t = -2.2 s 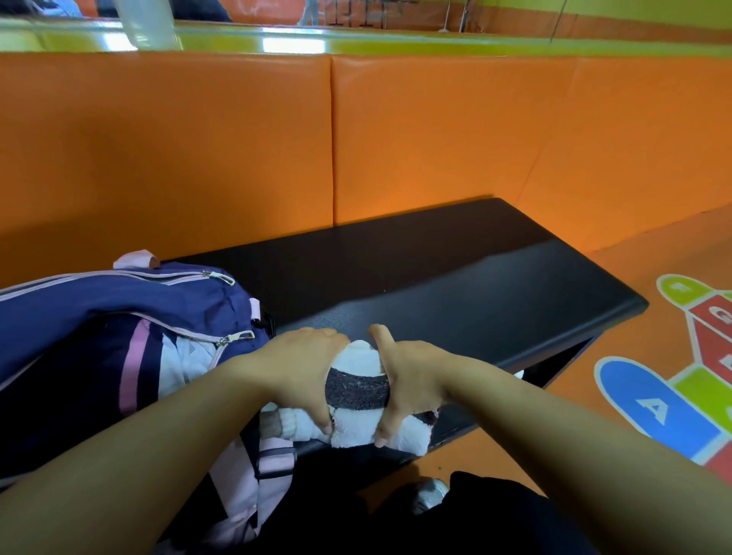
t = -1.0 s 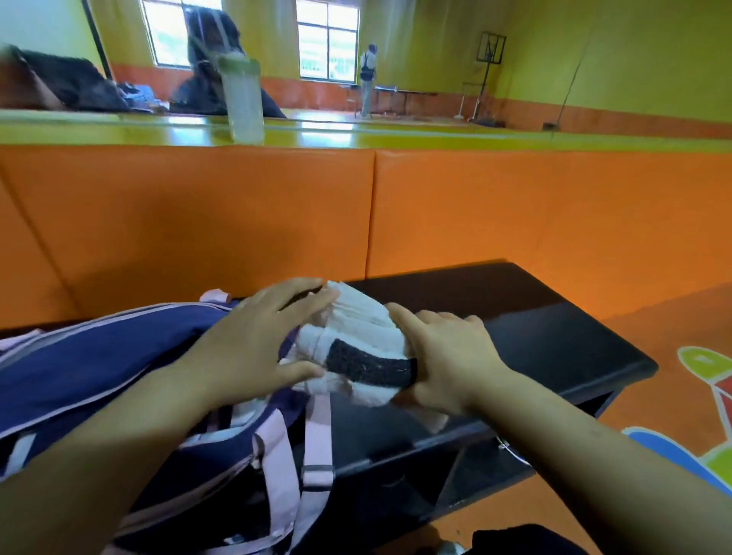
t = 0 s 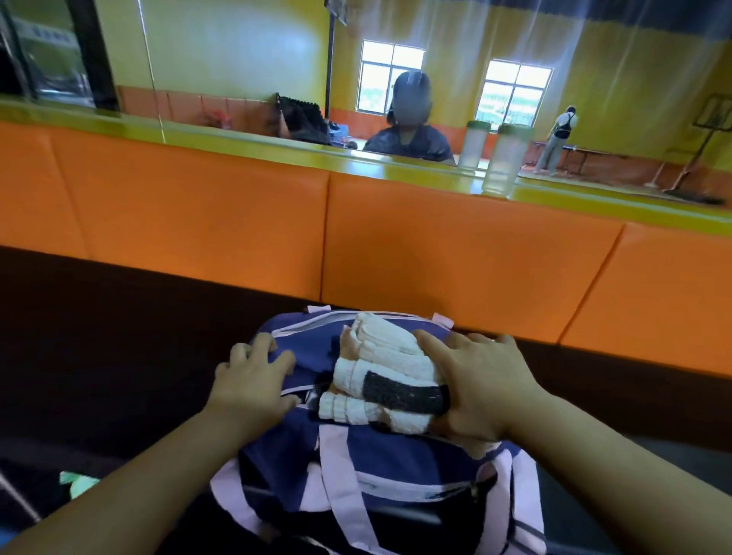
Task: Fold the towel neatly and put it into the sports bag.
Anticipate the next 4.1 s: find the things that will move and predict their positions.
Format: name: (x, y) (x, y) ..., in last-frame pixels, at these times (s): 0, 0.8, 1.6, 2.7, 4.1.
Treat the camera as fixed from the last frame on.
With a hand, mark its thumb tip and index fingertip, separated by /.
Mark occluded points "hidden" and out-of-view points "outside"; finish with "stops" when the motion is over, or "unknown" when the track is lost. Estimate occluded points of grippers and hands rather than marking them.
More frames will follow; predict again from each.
white towel with dark stripe: (387, 380) (380, 393) (316, 372) (301, 368) (308, 365)
navy sports bag with pink straps: (366, 441) (376, 438) (359, 420) (361, 422) (357, 413)
left hand: (303, 393)/(288, 368) (302, 361)/(313, 306) (267, 333)/(272, 315) (262, 345)/(274, 341) (283, 337)/(285, 321)
right hand: (413, 412)/(412, 324) (424, 406)/(382, 324) (359, 397)/(334, 337) (327, 403)/(312, 338) (377, 382)/(363, 364)

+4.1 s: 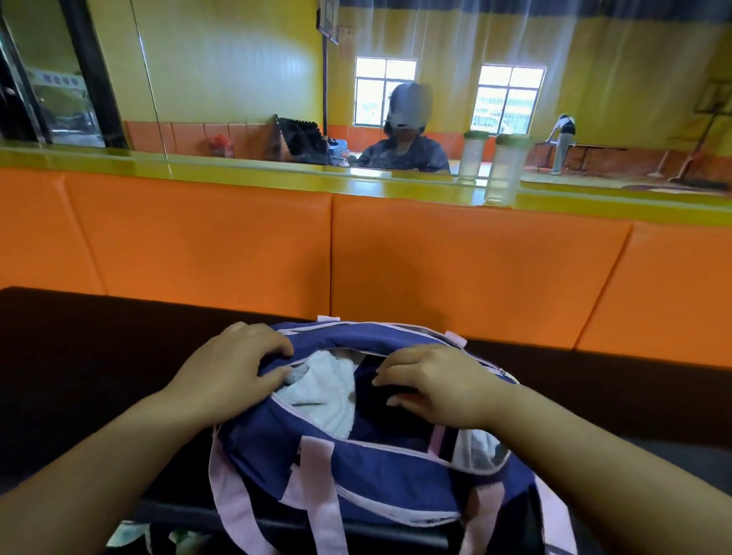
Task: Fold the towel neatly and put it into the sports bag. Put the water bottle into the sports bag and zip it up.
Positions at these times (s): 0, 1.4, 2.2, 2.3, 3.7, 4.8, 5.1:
navy sports bag with pink straps: (375, 435) hidden hidden hidden (371, 411) (339, 389) (344, 384)
clear water bottle with green lid: (507, 170) (505, 170) (519, 151) (518, 155) (378, 321) (319, 316) (304, 317)
left hand: (296, 366)/(297, 350) (429, 209)/(427, 192) (417, 220)/(426, 201) (396, 224)/(417, 213) (309, 316)/(326, 304) (287, 314)/(310, 307) (289, 303)/(315, 302)
right hand: (393, 406)/(378, 388) (501, 169)/(508, 123) (507, 173)/(506, 125) (511, 180)/(504, 128) (395, 357)/(373, 305) (330, 332)/(314, 298) (324, 325)/(306, 317)

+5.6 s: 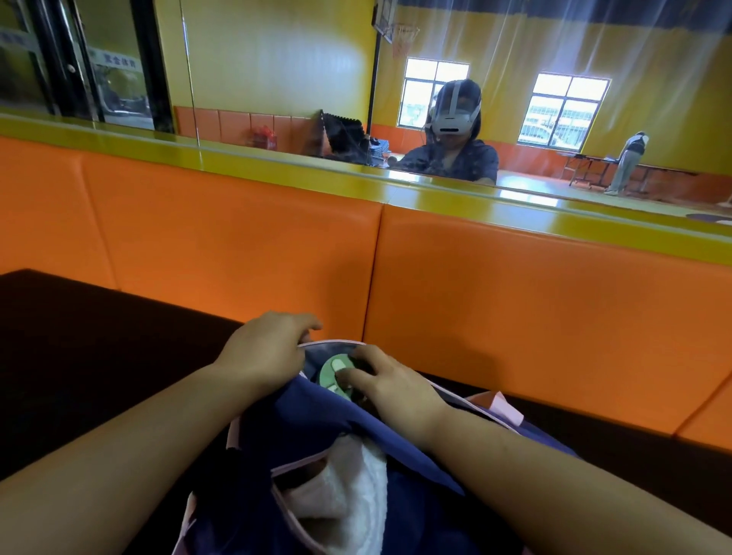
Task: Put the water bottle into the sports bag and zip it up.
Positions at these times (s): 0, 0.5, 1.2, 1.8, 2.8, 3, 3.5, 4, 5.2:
navy sports bag with pink straps: (383, 469) (380, 479) outside outside outside outside outside outside outside
clear water bottle with green lid: (336, 375) (320, 371) (331, 379) (341, 386) stops
left hand: (299, 341)/(324, 325) (298, 345)/(307, 352) (400, 414)/(394, 409) outside outside outside outside outside outside
right hand: (348, 390)/(340, 366) (339, 393)/(320, 383) (531, 463)/(502, 428) outside outside outside outside outside outside

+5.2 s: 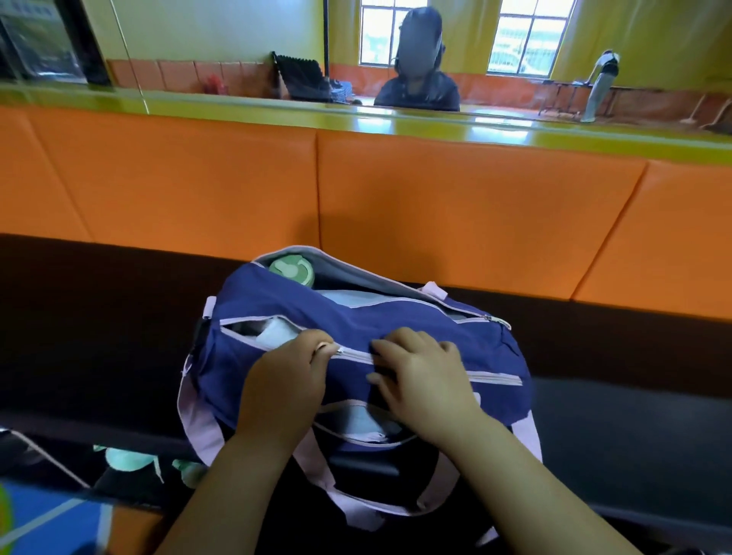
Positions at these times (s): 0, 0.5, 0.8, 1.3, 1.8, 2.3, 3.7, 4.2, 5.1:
left hand: (327, 341)/(332, 348) (249, 330)/(259, 342) (252, 331)/(256, 346) (192, 336)/(198, 342) (238, 317)/(235, 312) (440, 301)/(431, 299) (425, 273)/(421, 285) (402, 265)/(398, 274) (261, 254)/(265, 263)
right hand: (380, 378)/(379, 358) (383, 375)/(386, 368) (381, 387)/(377, 367) (338, 373)/(335, 364) (360, 358)/(367, 344) (501, 332)/(508, 328) (500, 325)/(497, 319) (451, 298)/(441, 299) (380, 287)/(376, 292)

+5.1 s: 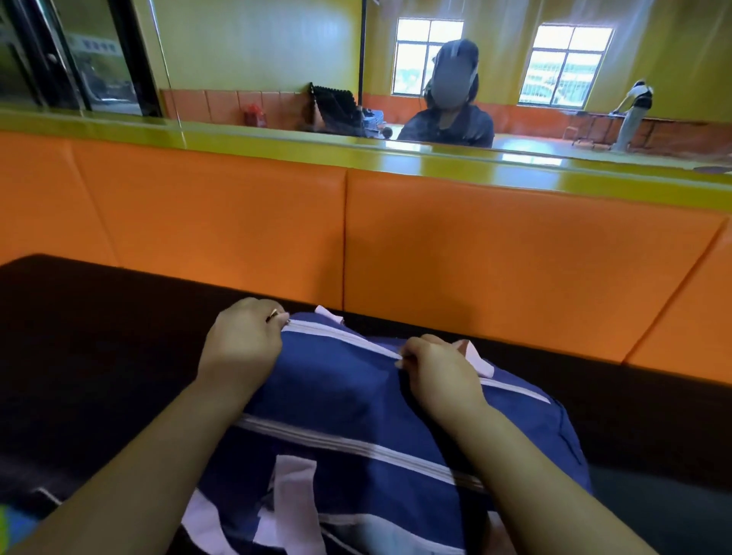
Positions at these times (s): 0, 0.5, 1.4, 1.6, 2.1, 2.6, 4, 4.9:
navy sports bag with pink straps: (377, 435) (359, 446) (367, 449) (373, 451) (378, 455) (383, 464) (386, 399) (378, 432)
left hand: (277, 309)/(281, 317) (241, 318)/(235, 313) outside outside outside outside (307, 442)/(294, 453) (348, 461)/(329, 445)
right hand: (407, 351)/(402, 354) (410, 356)/(403, 355) outside/(516, 509) (502, 551)/(520, 527) (544, 544)/(552, 546) outside/(483, 527) (447, 478)/(453, 468) (546, 535)/(536, 491)

